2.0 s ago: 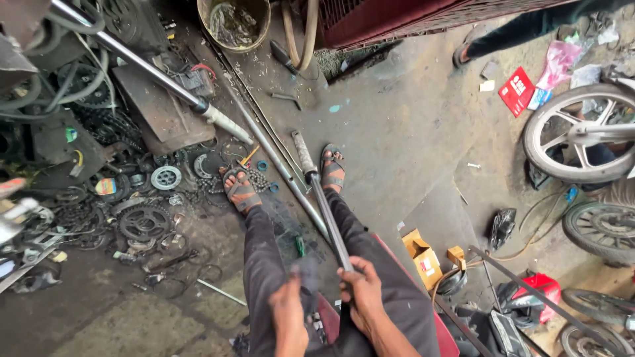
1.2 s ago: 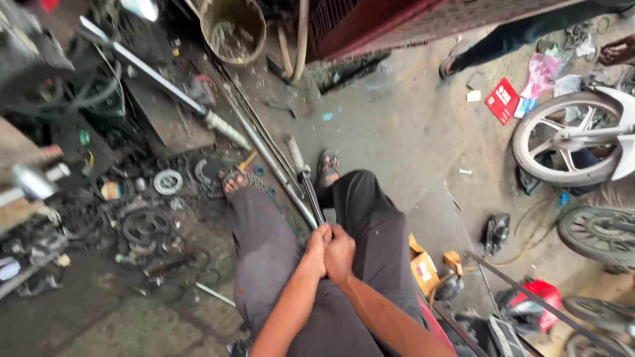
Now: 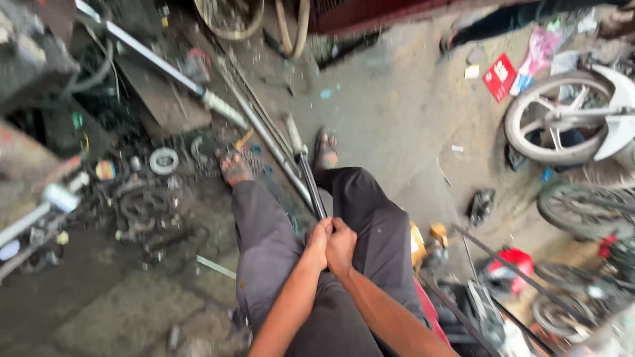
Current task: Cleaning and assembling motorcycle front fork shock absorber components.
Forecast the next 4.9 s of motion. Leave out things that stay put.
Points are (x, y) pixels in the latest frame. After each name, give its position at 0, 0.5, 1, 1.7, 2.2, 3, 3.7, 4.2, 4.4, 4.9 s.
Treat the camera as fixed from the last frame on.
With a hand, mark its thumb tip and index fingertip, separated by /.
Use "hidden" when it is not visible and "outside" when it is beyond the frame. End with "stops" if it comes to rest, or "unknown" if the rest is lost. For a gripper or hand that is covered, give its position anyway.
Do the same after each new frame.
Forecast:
chrome and grey motorcycle fork leg: (307, 171) (308, 168) (309, 168) (312, 185) (316, 196) (308, 177) (307, 169) (300, 162) (300, 163) (305, 178)
dark cloth rag: hidden hidden hidden (303, 174) (315, 189) hidden hidden hidden hidden hidden
left hand: (327, 218)/(330, 226) (327, 219)/(333, 223) (329, 216)/(330, 227) (295, 161)/(281, 166) (318, 175)/(314, 184) (322, 235)/(331, 242) (326, 224)/(335, 230) (322, 213)/(329, 217) (320, 207)/(328, 215) (319, 196)/(329, 204)
right hand: (329, 225)/(329, 224) (328, 223)/(329, 219) (331, 224)/(331, 221) (326, 242)/(332, 231) (326, 251)/(332, 240) (327, 233)/(329, 235) (331, 227)/(332, 236) (323, 212)/(323, 222) (323, 212)/(321, 214) (322, 214)/(324, 225)

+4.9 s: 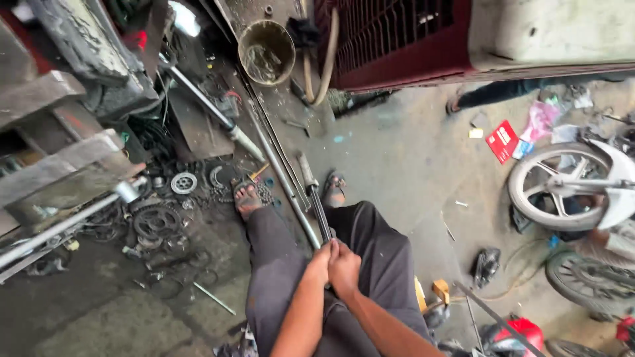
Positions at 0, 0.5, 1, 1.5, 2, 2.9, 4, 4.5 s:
chrome and grey motorcycle fork leg: (316, 198) (316, 191) (310, 195) (319, 210) (326, 223) (318, 199) (307, 206) (311, 206)
dark cloth rag: hidden hidden (322, 254) (318, 233) (326, 216) hidden hidden hidden
left hand: (327, 217)/(335, 225) (332, 223)/(331, 234) (312, 236)/(329, 247) (307, 215)/(316, 224) (328, 198)/(322, 210) (341, 232)/(346, 245) (322, 243)/(330, 240) (296, 245)/(305, 245)
right hand: (332, 234)/(333, 245) (327, 231)/(328, 236) (327, 244)/(329, 245) (331, 278)/(340, 270) (335, 284)/(346, 276) (340, 230)/(346, 241) (329, 245)/(329, 249) (329, 243)/(330, 243)

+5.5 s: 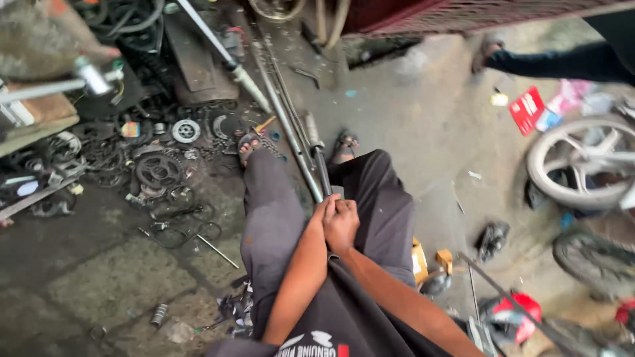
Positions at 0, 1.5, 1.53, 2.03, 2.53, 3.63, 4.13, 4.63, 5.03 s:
chrome and grey motorcycle fork leg: (319, 162) (319, 178) (318, 177) (316, 188) (312, 181) (240, 42) (245, 42) stops
chrome and grey motorcycle fork leg: (224, 55) (224, 55) (224, 55) (224, 55) (224, 55) (192, 56) (193, 59) (180, 103) (256, 167)
dark cloth rag: hidden (318, 219) (317, 217) (307, 194) (321, 192) (156, 32) (153, 10) (183, 102) (265, 204)
left hand: (333, 197)/(338, 203) (309, 206)/(317, 212) (308, 205)/(316, 212) (301, 176)/(306, 189) (322, 180)/(322, 193) (172, 28)/(141, 24) (170, 11)/(154, 12) (197, 90)/(185, 90) (265, 195)/(257, 183)
right hand: (330, 199)/(330, 203) (330, 239)/(338, 227) (330, 240)/(337, 227) (334, 262)/(332, 236) (334, 271)/(329, 246) outside unknown

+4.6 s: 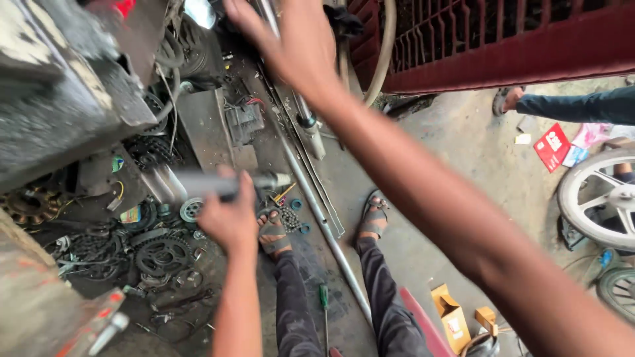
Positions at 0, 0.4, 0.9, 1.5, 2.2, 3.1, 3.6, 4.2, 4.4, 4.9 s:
chrome and grey motorcycle fork leg: (220, 183) (306, 262) (365, 290) (397, 261) (387, 250) (383, 237) (385, 240) (382, 249) (379, 245) (401, 269)
dark cloth rag: (228, 190) (326, 312) (356, 335) hidden hidden hidden hidden hidden hidden (364, 307)
left hand: (246, 174)/(230, 175) (324, 299)/(313, 282) (341, 313)/(344, 310) (393, 337)/(416, 338) (384, 307)/(402, 311) (380, 295)/(397, 300) (379, 304)/(397, 310) (378, 286)/(395, 294) (377, 279)/(392, 286) (351, 290)/(352, 300)

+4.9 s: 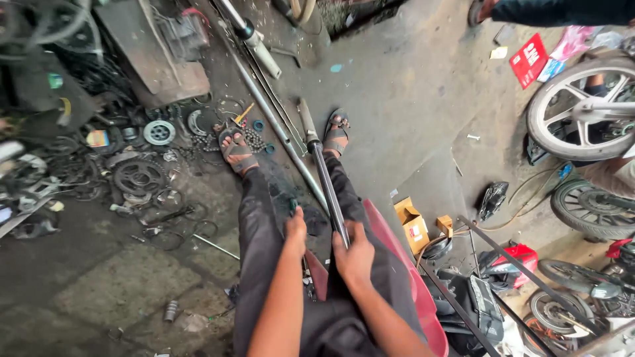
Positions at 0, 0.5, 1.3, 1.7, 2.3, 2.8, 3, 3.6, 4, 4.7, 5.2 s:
chrome and grey motorcycle fork leg: (322, 173) (323, 180) (325, 181) (325, 188) (319, 167) (314, 161) (307, 156) (310, 150) (309, 157) (301, 157) (305, 150)
dark cloth rag: (313, 221) (322, 167) (337, 174) (330, 173) (332, 245) hidden hidden hidden hidden hidden hidden
left hand: (299, 206)/(303, 217) (327, 159)/(323, 166) (333, 166)/(332, 170) (327, 160)/(330, 164) (322, 227)/(335, 229) (326, 218)/(337, 221) (329, 203)/(335, 208) (332, 188)/(338, 198) (334, 199)/(341, 208) (328, 197)/(335, 208) (327, 193)/(334, 202)
right hand: (338, 235)/(346, 229) (335, 249)/(340, 238) (336, 250)/(339, 244) (345, 252)/(346, 249) (342, 244)/(344, 232) (326, 215)/(330, 217) (328, 207)/(328, 210) (329, 194)/(328, 196) (332, 206)/(331, 209) (323, 203)/(321, 208) (323, 197)/(322, 199)

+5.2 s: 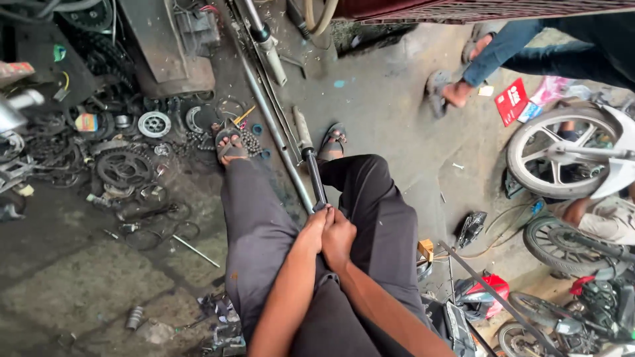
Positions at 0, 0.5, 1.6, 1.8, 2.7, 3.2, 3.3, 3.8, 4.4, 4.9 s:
chrome and grey motorcycle fork leg: (311, 161) (309, 168) (314, 166) (315, 157) (317, 178) (316, 182) (318, 187) (319, 188) (317, 201) (313, 185)
dark cloth rag: hidden hidden hidden hidden (324, 243) (318, 232) (318, 229) (311, 205) (312, 182) (322, 224)
left hand: (327, 205)/(332, 214) (325, 208)/(333, 215) (326, 202)/(332, 213) (326, 212)/(336, 220) (320, 229)/(323, 240) (316, 224)/(325, 232) (315, 221)/(324, 229) (311, 195)/(321, 204) (317, 174)/(316, 187) (332, 212)/(321, 225)
right hand: (329, 210)/(327, 211) (329, 215)/(327, 219) (333, 209)/(331, 214) (335, 216)/(335, 215) (338, 251)/(345, 227) (330, 247)/(334, 232) (336, 252)/(331, 250) (340, 267)/(336, 261) (331, 279)/(340, 262) (328, 265)/(337, 251)

